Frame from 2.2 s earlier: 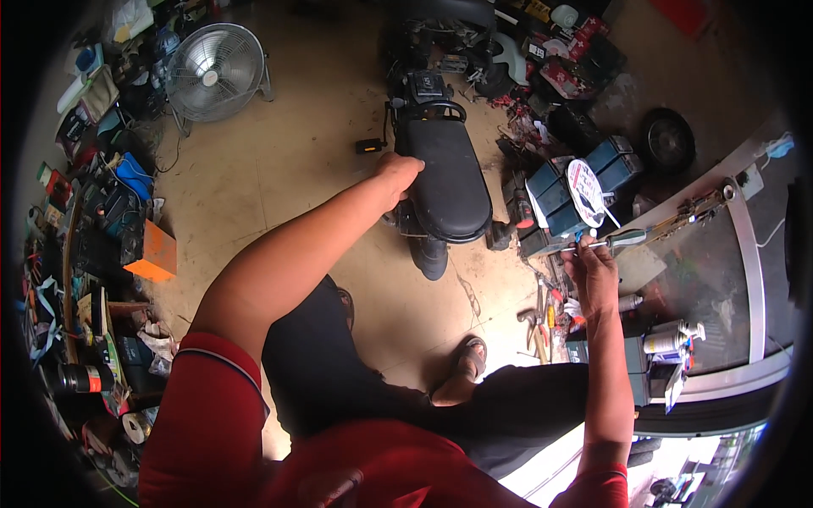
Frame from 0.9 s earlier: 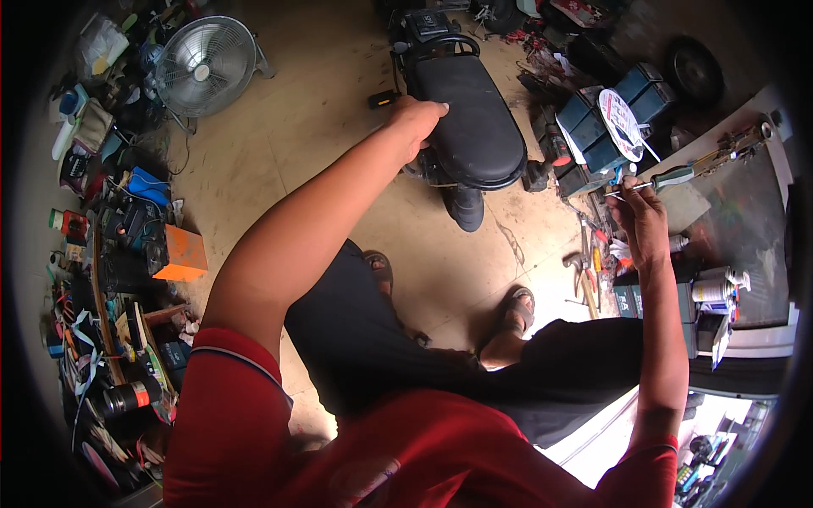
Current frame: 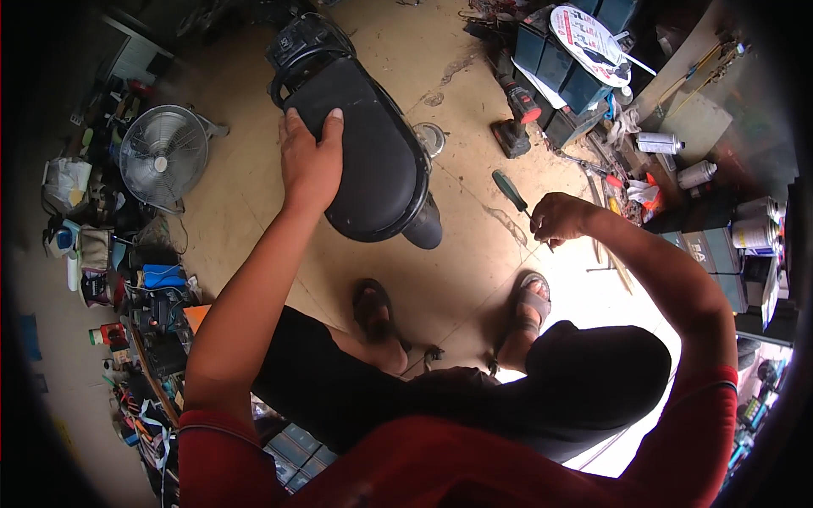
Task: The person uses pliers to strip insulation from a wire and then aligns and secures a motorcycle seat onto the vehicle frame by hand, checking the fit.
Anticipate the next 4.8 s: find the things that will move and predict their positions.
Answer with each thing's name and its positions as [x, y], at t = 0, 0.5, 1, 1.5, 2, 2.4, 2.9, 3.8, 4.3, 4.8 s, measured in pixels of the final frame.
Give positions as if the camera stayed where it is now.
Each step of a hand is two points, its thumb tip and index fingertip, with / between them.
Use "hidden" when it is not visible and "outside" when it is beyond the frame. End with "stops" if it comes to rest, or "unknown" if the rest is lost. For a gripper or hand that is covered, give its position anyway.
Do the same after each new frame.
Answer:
green-handled screwdriver: [516, 199] [502, 219] stops
black scooter rear wheel: [423, 218] [423, 218] [408, 172] [406, 171] [399, 172] [399, 175] [399, 173] [407, 172] [409, 171] [422, 218]
left hand: [335, 109]/[289, 111] [295, 127]/[283, 123] [281, 122]/[281, 124] [278, 124]/[285, 125] [283, 128]/[278, 124] [300, 126]/[292, 118] [295, 127]/[279, 121] [285, 124]/[287, 121] [280, 125]/[279, 123] [280, 126]/[277, 122]
right hand: [537, 239]/[537, 239] [495, 247]/[500, 251] [426, 214]/[404, 220] [421, 214]/[404, 215] [424, 215]/[403, 217] [421, 215]/[401, 220] [426, 212]/[406, 219] [429, 243]/[433, 227] [428, 241]/[434, 221] [466, 231]/[472, 232]

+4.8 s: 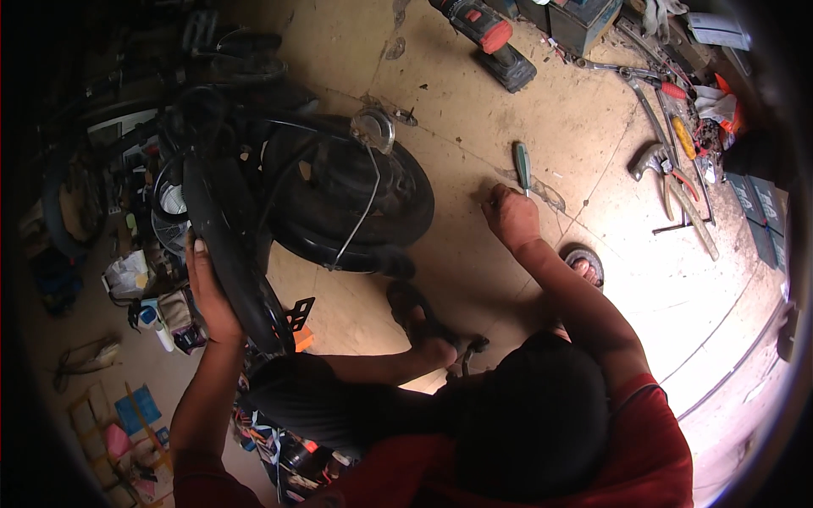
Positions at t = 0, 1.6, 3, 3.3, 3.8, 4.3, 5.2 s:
green-handled screwdriver: [523, 174] hidden hidden hidden hidden hidden outside
left hand: [194, 246]/[204, 223] [247, 187]/[223, 187] [234, 218]/[251, 188] [234, 217]/[254, 190] [235, 216]/[259, 190] [229, 206]/[248, 189] [212, 247]/[206, 235]

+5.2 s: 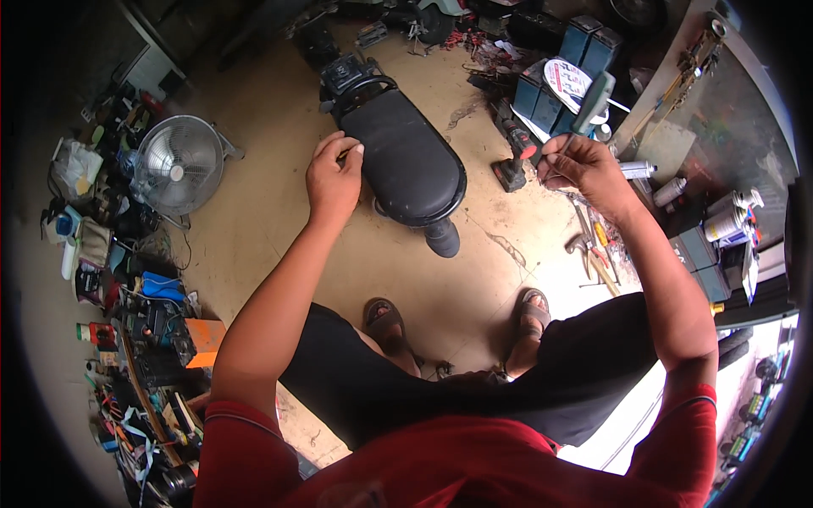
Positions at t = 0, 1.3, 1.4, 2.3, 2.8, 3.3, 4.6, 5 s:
green-handled screwdriver: [586, 114] [537, 257] stops
left hand: [357, 148]/[351, 140] [376, 137]/[364, 116] [382, 134]/[374, 108] [392, 135]/[395, 114] stops
right hand: [550, 155]/[545, 153] [538, 272]/[541, 280] [537, 273]/[540, 281] [483, 221]/[481, 215] [507, 307]/[508, 302] stops

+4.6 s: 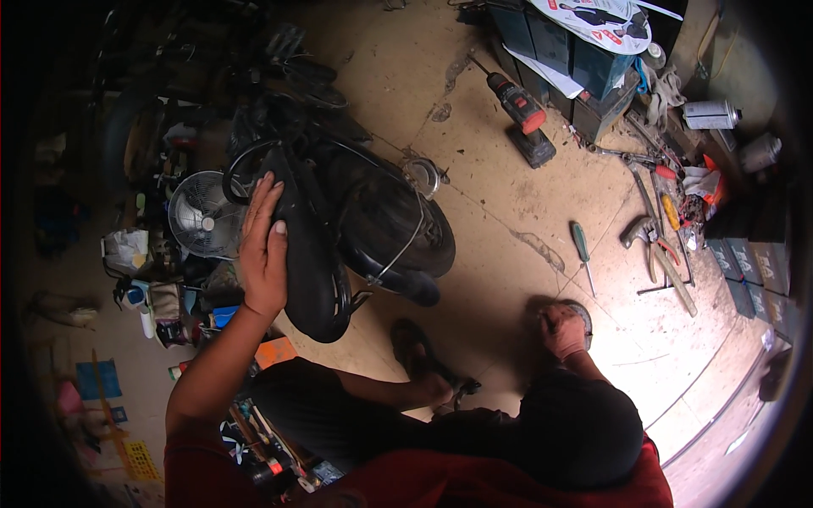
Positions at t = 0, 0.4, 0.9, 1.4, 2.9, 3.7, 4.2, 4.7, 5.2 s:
black scooter rear wheel: [401, 234] [401, 234] [401, 234] [401, 234] [401, 234] [408, 226] [404, 221] [397, 221] [403, 213]
left hand: [278, 224]/[280, 186] [278, 225]/[280, 187] [279, 224]/[280, 186] [279, 223]/[280, 185] [280, 223]/[281, 185] [264, 224]/[268, 184] [263, 227]/[261, 183] [268, 228]/[270, 189] unknown
right hand: [543, 317]/[545, 312] [543, 317]/[544, 312] [542, 317]/[544, 311] [543, 317]/[544, 311] [543, 318]/[545, 313] [442, 261]/[426, 274] [436, 256]/[416, 262] [444, 259]/[423, 263] [444, 260]/[423, 261]

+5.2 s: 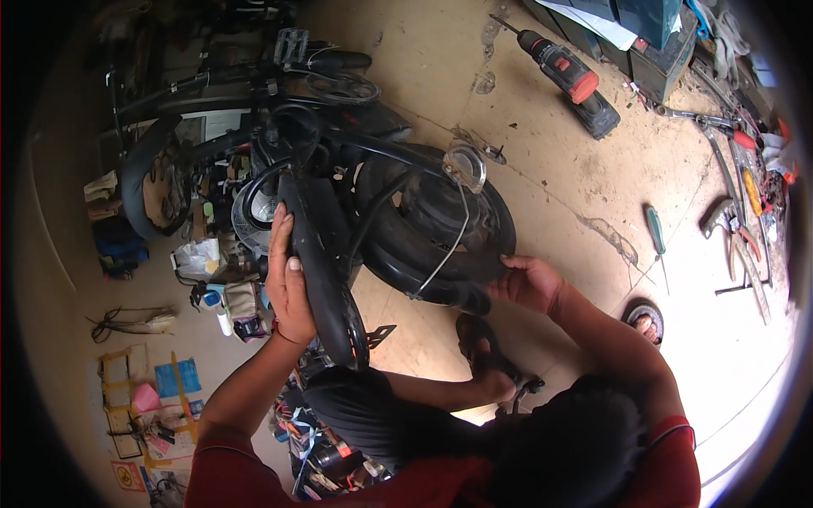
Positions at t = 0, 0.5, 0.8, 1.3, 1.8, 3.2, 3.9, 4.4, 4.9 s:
green-handled screwdriver: [657, 239] [657, 239] [657, 239] [657, 239] [657, 239] hidden [738, 175] hidden hidden
black scooter rear wheel: [438, 218] [446, 217] [446, 219] [442, 215] [436, 227] [474, 250] stops
right hand: [502, 254]/[481, 255] [500, 257]/[482, 256] [499, 255]/[480, 256] [509, 289]/[505, 246] [504, 278]/[490, 246] [648, 230]/[658, 215] [726, 187]/[736, 166] [659, 259]/[666, 245] [360, 361]/[342, 265]

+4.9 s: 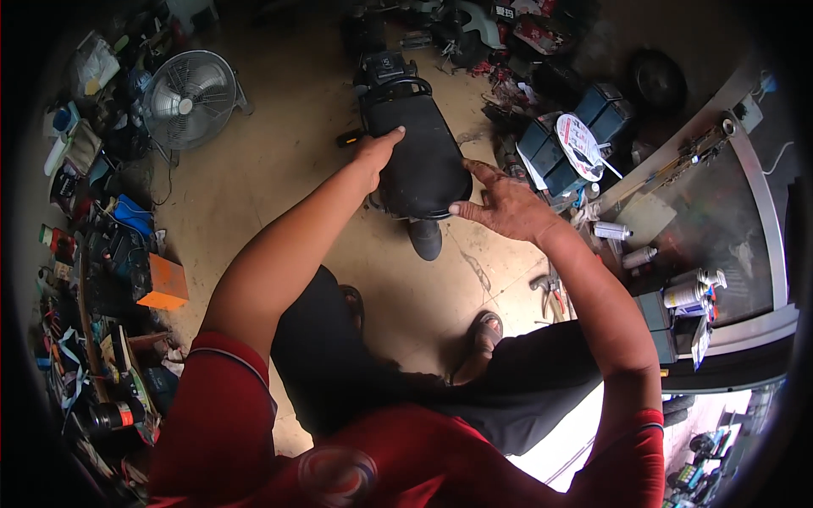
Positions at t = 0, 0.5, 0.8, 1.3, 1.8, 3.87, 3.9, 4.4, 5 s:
left hand: [404, 125]/[391, 136] [403, 141]/[397, 147] [400, 141]/[398, 150] [399, 141]/[396, 149] [401, 141]/[396, 149] [398, 141]/[393, 148] [398, 141]/[392, 148] [396, 141]/[392, 147] [386, 143]/[382, 149]
right hand: [455, 211]/[471, 162] [459, 208]/[459, 164] [457, 209]/[454, 168] stops

